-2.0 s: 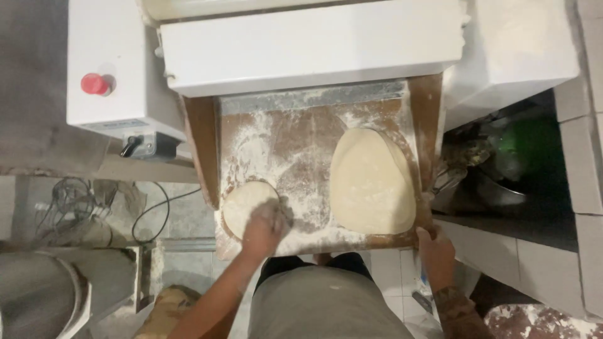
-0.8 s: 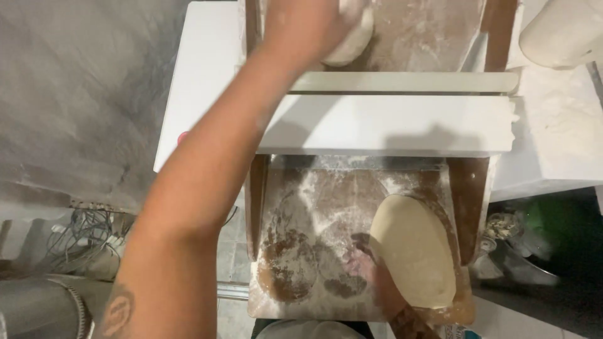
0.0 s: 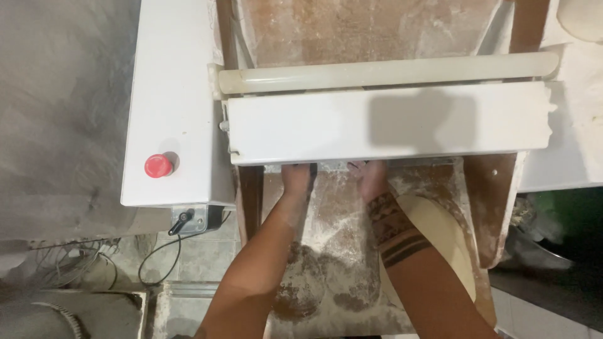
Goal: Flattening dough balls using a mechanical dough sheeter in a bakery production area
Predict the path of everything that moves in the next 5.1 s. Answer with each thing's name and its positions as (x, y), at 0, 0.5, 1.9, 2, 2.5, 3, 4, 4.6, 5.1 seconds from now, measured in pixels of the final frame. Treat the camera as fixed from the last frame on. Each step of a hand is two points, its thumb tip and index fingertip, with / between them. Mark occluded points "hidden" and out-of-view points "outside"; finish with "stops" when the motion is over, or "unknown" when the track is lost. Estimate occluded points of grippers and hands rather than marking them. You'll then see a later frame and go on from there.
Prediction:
dough piece: (343, 120) (346, 181) (430, 264) (430, 264) (430, 264) (430, 264) (430, 264) (428, 258) (447, 265)
stack of flattened dough sheets: (435, 240) (435, 240) (435, 240) (435, 240) (435, 240) (435, 240) (435, 240) (426, 257) (445, 265)
left hand: (314, 160)/(311, 157) (320, 170)/(311, 173) (392, 336)/(388, 322) outside/(376, 338) outside outside (421, 338)/(409, 326) (420, 264)/(402, 269) (455, 288)/(428, 268)
right hand: (362, 155)/(359, 153) (357, 195)/(359, 200) outside outside outside outside outside (467, 269)/(458, 266) (488, 303)/(475, 282)

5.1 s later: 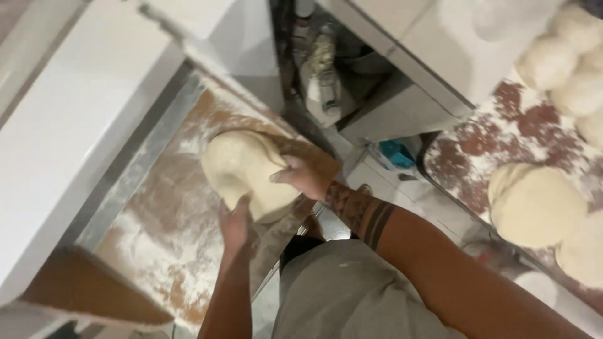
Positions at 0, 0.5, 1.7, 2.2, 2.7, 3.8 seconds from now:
dough piece: (250, 172) (423, 200) (499, 128) stops
stack of flattened dough sheets: (251, 172) (422, 201) (498, 130) stops
dough piece: (594, 127) (594, 127) (594, 127) (594, 127) hidden outside
left hand: (256, 188)/(244, 187) (409, 210)/(396, 181) (387, 196)/(377, 195) (352, 180)/(339, 181) (309, 232)/(305, 232) (546, 178)/(527, 172)
right hand: (271, 180)/(271, 165) (484, 215)/(460, 190) (506, 229)/(503, 221) (471, 211)/(466, 209) unknown

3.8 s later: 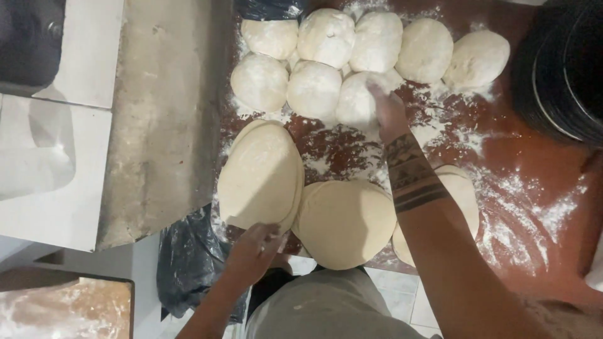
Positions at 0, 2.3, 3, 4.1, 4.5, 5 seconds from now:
dough piece: (363, 99) (275, 198) outside outside outside outside
dough piece: (314, 90) (170, 336) outside outside outside outside
left hand: (280, 239)/(278, 229) outside outside outside outside outside
right hand: (375, 110)/(374, 83) (273, 214)/(274, 194) outside outside outside outside

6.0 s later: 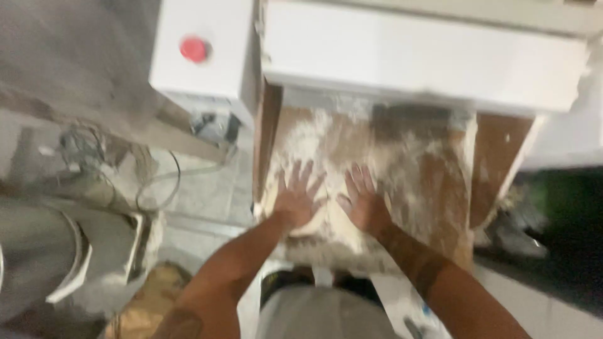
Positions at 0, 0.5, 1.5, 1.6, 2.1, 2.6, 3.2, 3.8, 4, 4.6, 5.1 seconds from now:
dough piece: (352, 215) (352, 206) (361, 204) (362, 198) (362, 204) (419, 109) outside (399, 74) (392, 101) (416, 149) (410, 210)
left hand: (324, 194)/(322, 168) (301, 204)/(304, 192) (327, 204)/(322, 178) (327, 205)/(321, 178) (316, 211)/(310, 186) (269, 236)/(266, 217) (307, 205)/(310, 191) (366, 96)/(354, 91) (381, 80)/(359, 76) (399, 182)/(396, 188) (352, 226)/(353, 210)
right hand: (340, 194)/(352, 167) (364, 210)/(365, 195) (341, 198)/(354, 171) (342, 198)/(356, 169) (356, 203)/(370, 183) (461, 98)/(451, 77) (375, 204)/(371, 196) (419, 95)/(411, 93) (407, 98)/(402, 99) (459, 180)/(455, 184) (457, 237)/(457, 231)

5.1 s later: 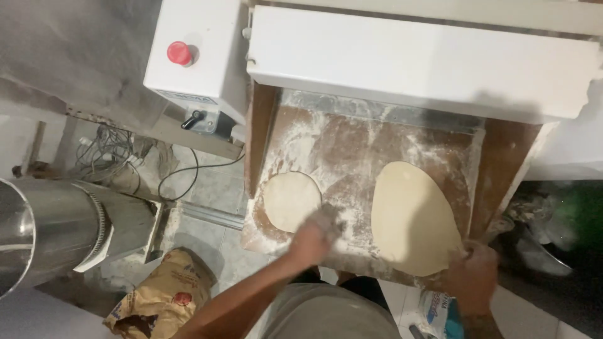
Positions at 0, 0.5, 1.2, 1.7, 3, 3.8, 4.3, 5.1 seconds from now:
dough piece: (291, 202) (294, 208) outside hidden (381, 166) (412, 227) stops
left hand: (339, 232)/(342, 216) (290, 196)/(287, 188) (331, 129)/(329, 119) (330, 100)/(327, 101) (353, 162)/(354, 162) (355, 294)/(352, 290) outside outside
right hand: (450, 251)/(453, 245) (307, 213)/(312, 191) (402, 140)/(398, 138) (389, 106)/(378, 114) (420, 166)/(426, 164) outside outside outside

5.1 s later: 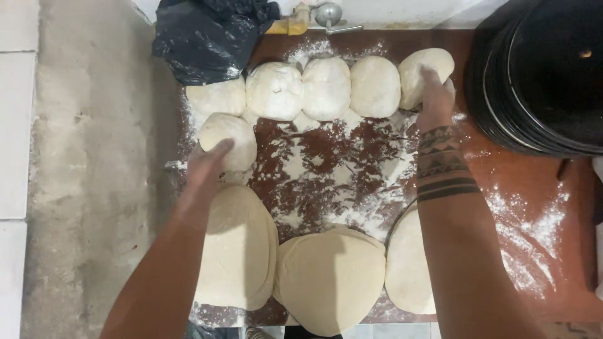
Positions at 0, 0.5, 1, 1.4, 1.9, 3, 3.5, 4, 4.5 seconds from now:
dough piece: (227, 141) (240, 180) outside outside outside outside outside outside outside
dough piece: (425, 76) (461, 161) outside outside outside outside outside outside outside
left hand: (230, 145)/(215, 145) (219, 206)/(218, 177) outside outside outside outside outside outside outside
right hand: (423, 59)/(434, 69) (480, 177)/(474, 154) unknown

